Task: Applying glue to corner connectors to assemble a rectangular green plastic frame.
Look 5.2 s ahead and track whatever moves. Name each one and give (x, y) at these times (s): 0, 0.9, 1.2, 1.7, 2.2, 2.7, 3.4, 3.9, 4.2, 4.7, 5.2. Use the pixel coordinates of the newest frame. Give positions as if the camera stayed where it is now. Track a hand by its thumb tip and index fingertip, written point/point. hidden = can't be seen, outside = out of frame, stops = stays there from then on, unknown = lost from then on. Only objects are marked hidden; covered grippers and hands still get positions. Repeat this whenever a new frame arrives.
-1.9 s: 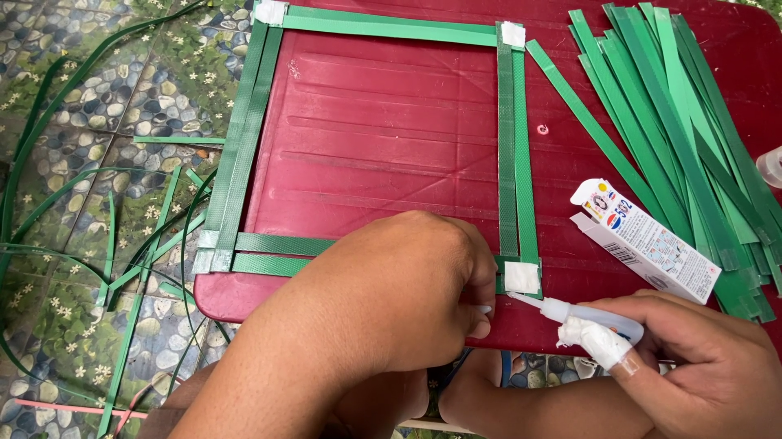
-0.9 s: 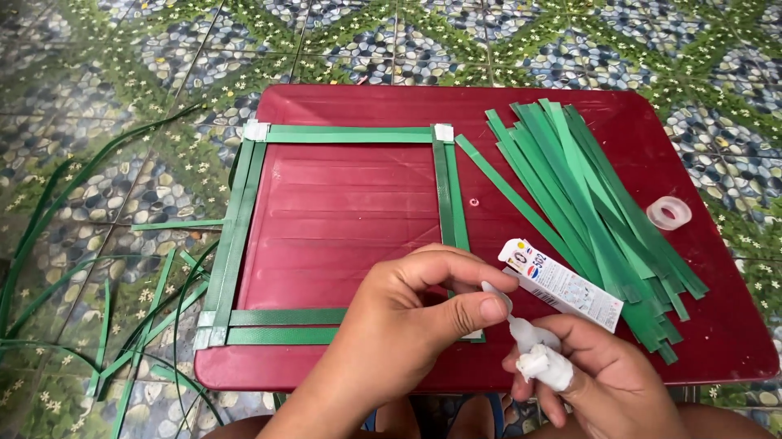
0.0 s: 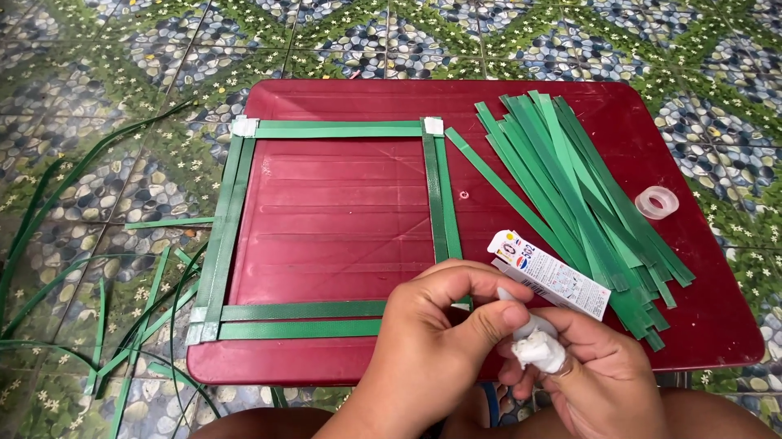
small white super glue bottle: (529, 326) (385, 234) (389, 240) (397, 235) (395, 232) (396, 235) (391, 232) stops
left hand: (522, 308)/(523, 292) (402, 244)/(375, 251) (404, 249)/(377, 256) (410, 244)/(402, 242) (409, 242)/(398, 242) (408, 245)/(396, 246) (404, 241)/(394, 241) (403, 240)/(392, 239) (403, 242)/(395, 241) (401, 240)/(391, 239) (402, 237)/(388, 239)
right hand: (530, 348)/(517, 315) (471, 322)/(506, 353) (469, 325)/(495, 356) (486, 305)/(494, 340) (465, 314)/(505, 339) (474, 297)/(513, 337) (469, 304)/(502, 345) (480, 286)/(506, 345) (469, 318)/(500, 340) (474, 298)/(498, 337) (483, 280)/(503, 343)

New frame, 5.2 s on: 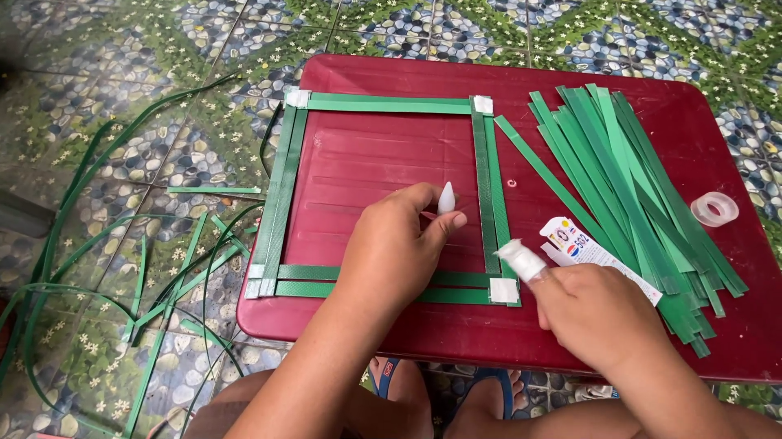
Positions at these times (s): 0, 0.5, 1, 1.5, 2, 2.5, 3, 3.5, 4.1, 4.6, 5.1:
right hand: (535, 268)/(551, 332) (536, 276)/(549, 334) (534, 279)/(547, 333) (527, 288)/(542, 320) (525, 291)/(537, 317) (529, 294)/(547, 334) (530, 275)/(552, 333) (524, 283)/(547, 332) (528, 280)/(543, 333) (525, 296)/(538, 322) (529, 294)/(540, 319)

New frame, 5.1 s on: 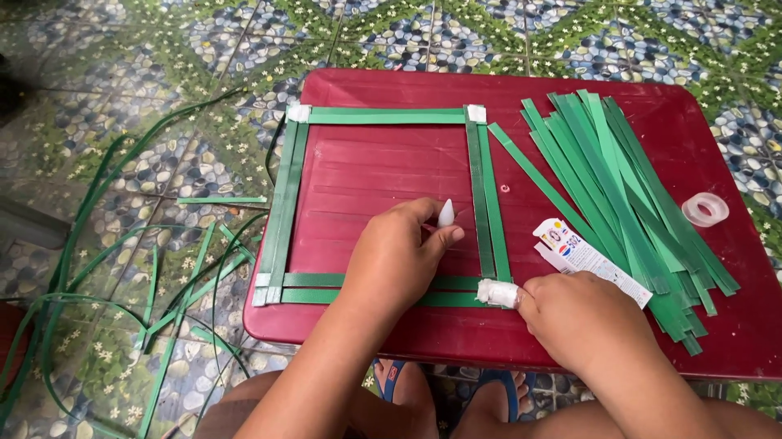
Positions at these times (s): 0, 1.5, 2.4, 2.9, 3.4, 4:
small white super glue bottle: (446, 218) (448, 223) (450, 226) (466, 225) (540, 188) (553, 195)
left hand: (460, 229)/(446, 226) (458, 237)/(448, 230) (459, 243)/(445, 239) (475, 238)/(473, 228) (541, 203)/(530, 203) (549, 220)/(536, 208)
right hand: (526, 294)/(537, 319) (528, 279)/(541, 335) (516, 296)/(548, 337) (609, 276)/(580, 289) (746, 202)/(692, 207) (737, 204)/(682, 210)

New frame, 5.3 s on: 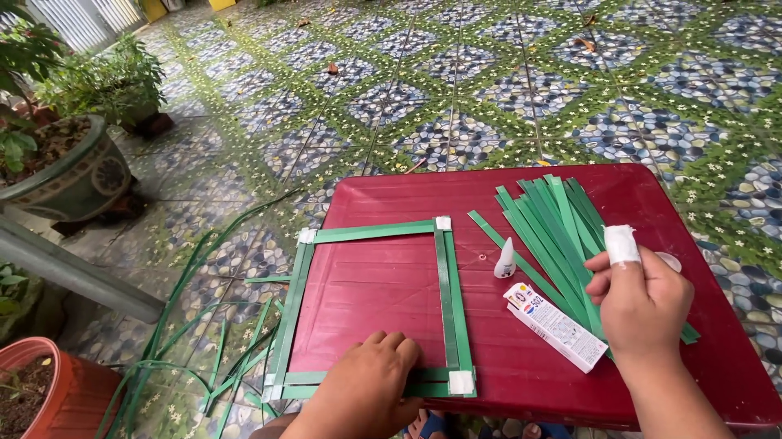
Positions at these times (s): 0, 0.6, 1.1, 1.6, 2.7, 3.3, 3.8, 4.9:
rectangular green plastic strip frame: (373, 307) (212, 227) (333, 325) (387, 311) (387, 305) (394, 304) stops
left hand: (418, 408)/(408, 372) outside/(38, 148) (235, 334)/(233, 320) (336, 412)/(296, 357) (445, 415)/(449, 387) (448, 406)/(455, 385) (418, 424)/(421, 385) (465, 345)/(461, 295)
right hand: (624, 256)/(589, 269) (617, 267)/(586, 277) (614, 264)/(583, 282) (619, 260)/(590, 275) (614, 254)/(583, 276) (603, 258)/(578, 270) (604, 254)/(579, 271) (604, 266)/(578, 269)

